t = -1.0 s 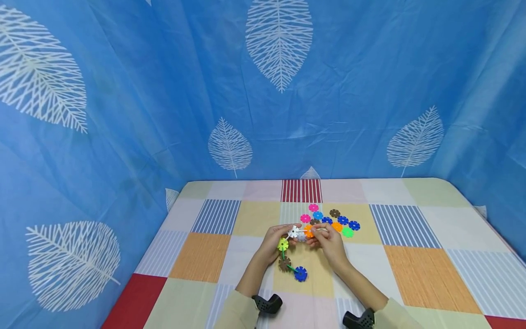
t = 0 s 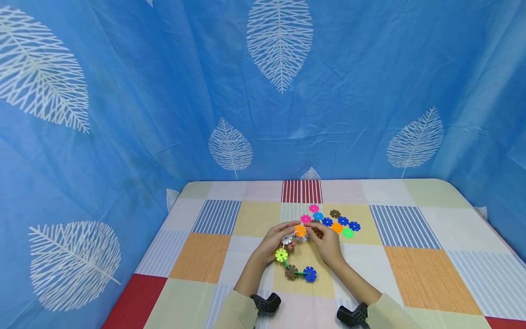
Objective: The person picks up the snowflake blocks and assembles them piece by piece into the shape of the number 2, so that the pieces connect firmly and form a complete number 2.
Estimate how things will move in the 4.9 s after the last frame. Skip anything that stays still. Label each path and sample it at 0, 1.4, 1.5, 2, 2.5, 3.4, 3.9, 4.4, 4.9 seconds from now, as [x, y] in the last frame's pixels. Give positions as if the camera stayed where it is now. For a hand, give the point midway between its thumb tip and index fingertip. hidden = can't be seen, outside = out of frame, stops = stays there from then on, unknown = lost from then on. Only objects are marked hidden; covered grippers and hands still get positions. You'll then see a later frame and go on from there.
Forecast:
white snowflake block: [311, 228] [306, 233] [306, 233] [307, 233] [305, 232] [302, 232] stops
blue snowflake block: [354, 226] [354, 226] [354, 226] [354, 226] [354, 226] [353, 222] [314, 234] stops
left hand: [299, 226] [297, 231] [297, 232] [300, 229] [303, 230] [302, 232] [303, 232] [305, 234] [307, 235]
right hand: [307, 229] [308, 236] [308, 237] [308, 235] [317, 230] [353, 224] [319, 233] [317, 235] [315, 236]

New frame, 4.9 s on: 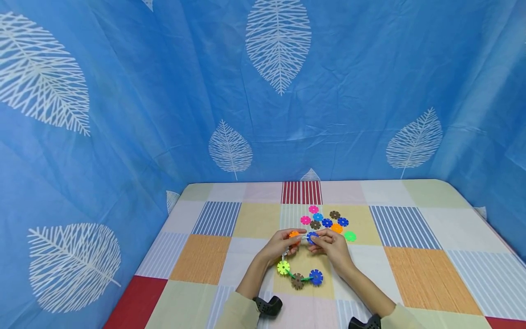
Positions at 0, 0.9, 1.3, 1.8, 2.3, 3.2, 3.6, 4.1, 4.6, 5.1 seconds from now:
green snowflake block: [350, 237] [350, 237] [350, 235] [337, 232] [318, 235] [316, 239] stops
orange snowflake block: [337, 228] [337, 228] [337, 228] [337, 228] [337, 228] [337, 228] [337, 228] [336, 228] [326, 232] [321, 237]
right hand: [315, 237] [340, 228] [352, 235] [342, 232] [323, 236] [320, 241] [332, 229] [340, 229] [329, 230] [323, 235]

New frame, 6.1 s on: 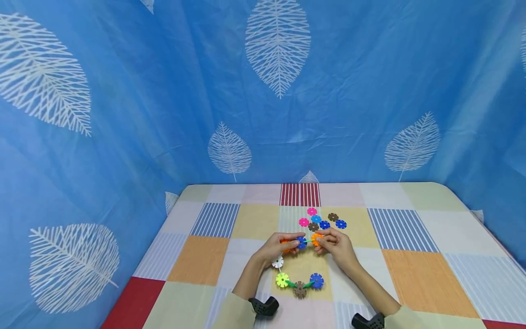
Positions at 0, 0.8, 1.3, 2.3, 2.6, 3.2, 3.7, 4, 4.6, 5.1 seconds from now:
multicolored snowflake block chain: [278, 262] [271, 272] stops
blue snowflake block: [302, 243] [293, 252] stops
green snowflake block: [309, 241] hidden hidden [299, 246] [300, 249] [299, 244] [299, 244] [299, 244] [299, 245] hidden
orange snowflake block: [316, 239] [309, 243] stops
blue snowflake block: [341, 224] [341, 224] [338, 226] [317, 239] [315, 242] [313, 236] [313, 236] [314, 235] [314, 237] [313, 240]
blue snowflake block: [325, 225] [325, 225] [325, 225] [325, 225] [325, 225] [324, 225] [325, 227] [324, 231] [322, 234] [320, 237]
right hand: [320, 238] [334, 224] [339, 226] [322, 240] [319, 244] [330, 222] [329, 225] [327, 228] [325, 231] [322, 235]

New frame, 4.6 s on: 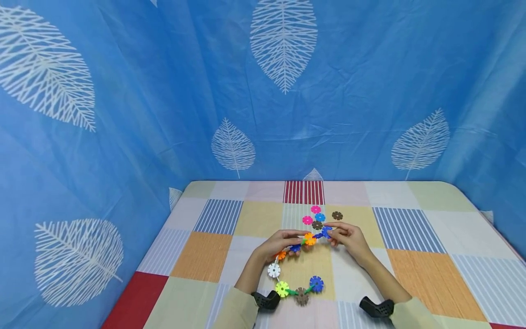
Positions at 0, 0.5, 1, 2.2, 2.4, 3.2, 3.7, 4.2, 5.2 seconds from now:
multicolored snowflake block chain: [274, 270] [272, 271] [274, 271] [279, 228] [279, 222] [291, 200] [289, 203] [286, 204] [286, 207]
white snowflake block: hidden hidden hidden [300, 232] [301, 228] [308, 218] stops
blue snowflake block: [295, 248] [294, 250] [296, 251] [308, 237] [309, 232] [311, 226] stops
green snowflake block: [302, 243] hidden hidden [316, 242] [317, 237] [312, 236] [314, 235] stops
orange snowflake block: [309, 239] [309, 241] [312, 244] [324, 246] [323, 244] [312, 245] [316, 243] stops
blue snowflake block: [318, 236] [317, 239] [320, 241] [332, 256] [331, 252] [316, 257] hidden hidden [325, 250]
blue snowflake block: [326, 232] [324, 235] [326, 239] [337, 260] [337, 258] [316, 269] stops
left hand: [308, 238] [308, 240] [310, 241] [298, 226] [293, 219] [280, 205] [280, 209] stops
right hand: [329, 230] [326, 233] [322, 234] [317, 244] [317, 239] [312, 236] [313, 234] [315, 232] [316, 231]

